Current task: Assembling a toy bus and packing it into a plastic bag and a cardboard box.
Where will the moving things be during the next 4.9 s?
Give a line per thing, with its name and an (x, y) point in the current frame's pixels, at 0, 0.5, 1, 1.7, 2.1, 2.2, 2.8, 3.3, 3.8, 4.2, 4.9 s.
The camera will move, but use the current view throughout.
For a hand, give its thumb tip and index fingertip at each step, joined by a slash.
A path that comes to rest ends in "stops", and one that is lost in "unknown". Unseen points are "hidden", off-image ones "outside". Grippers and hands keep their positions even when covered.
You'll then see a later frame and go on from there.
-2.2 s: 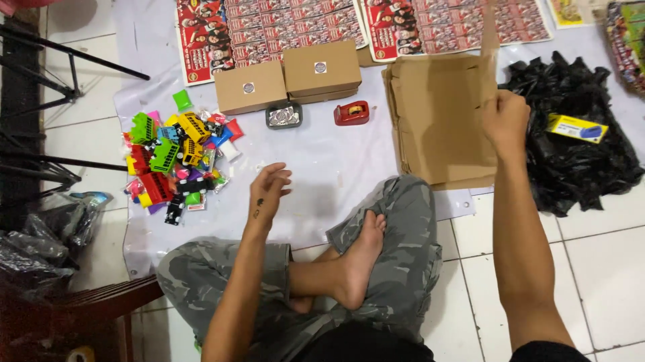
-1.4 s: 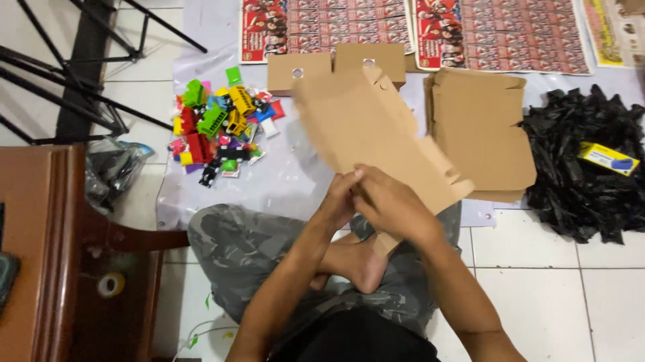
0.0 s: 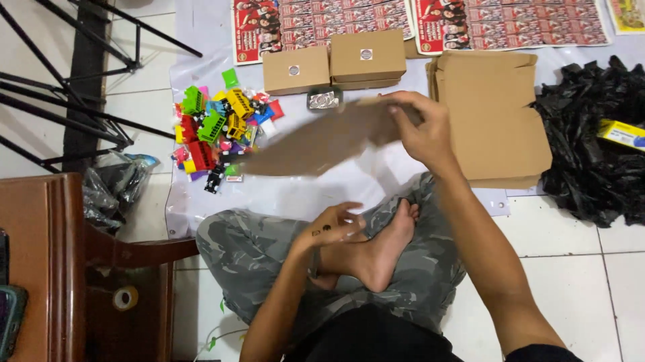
flat brown cardboard box blank: (328, 141) (350, 146) (364, 174) (362, 181) (366, 160) (363, 157) (355, 179) (362, 164) (356, 162) (365, 168) (372, 187)
left hand: (362, 216)/(361, 205) (314, 156)/(313, 132) (325, 142)/(341, 133) (325, 147)/(329, 152) (340, 162)/(341, 154) (339, 164)/(339, 156) (339, 178)/(335, 178) (337, 181)/(335, 174) (337, 181)/(336, 175) (343, 190)/(339, 180) (347, 202)/(345, 195)
right hand: (386, 107)/(379, 101) (401, 123)/(391, 125) (409, 135)/(395, 135) (382, 149)/(382, 136) (373, 138)/(367, 174) (363, 148)/(367, 172) (349, 171)/(354, 170) (354, 178)/(356, 184) (349, 178)/(348, 174) (362, 184)/(357, 178) (364, 203)/(368, 189)

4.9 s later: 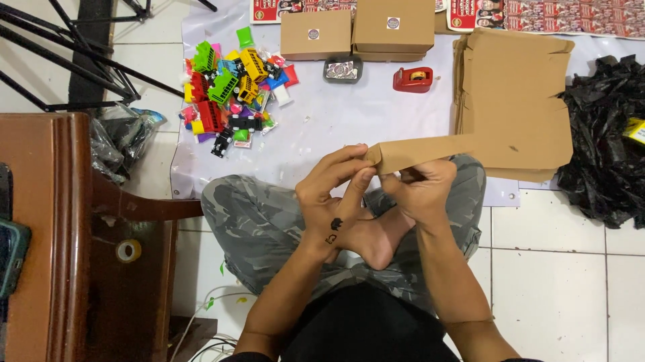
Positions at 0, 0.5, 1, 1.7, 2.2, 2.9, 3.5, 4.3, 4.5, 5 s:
flat brown cardboard box blank: (395, 156) (388, 150) (380, 147) (383, 139) (392, 140) (350, 186) (363, 218) (364, 209) (363, 203) (350, 194)
left hand: (370, 167)/(369, 160) (381, 177)/(372, 166) (366, 171)/(348, 147) (350, 166)/(352, 160) (333, 164)/(335, 133) (327, 112)/(333, 98) (368, 125)/(375, 131) (377, 126)/(388, 126) (383, 125)/(391, 123) (387, 118)/(388, 115)
right hand: (382, 175)/(388, 160) (378, 165)/(372, 158) (367, 158)/(367, 145) (364, 162)/(360, 157) (350, 156)/(350, 151) (361, 141)/(373, 103) (395, 126)/(392, 124) (397, 121)/(398, 121) stops

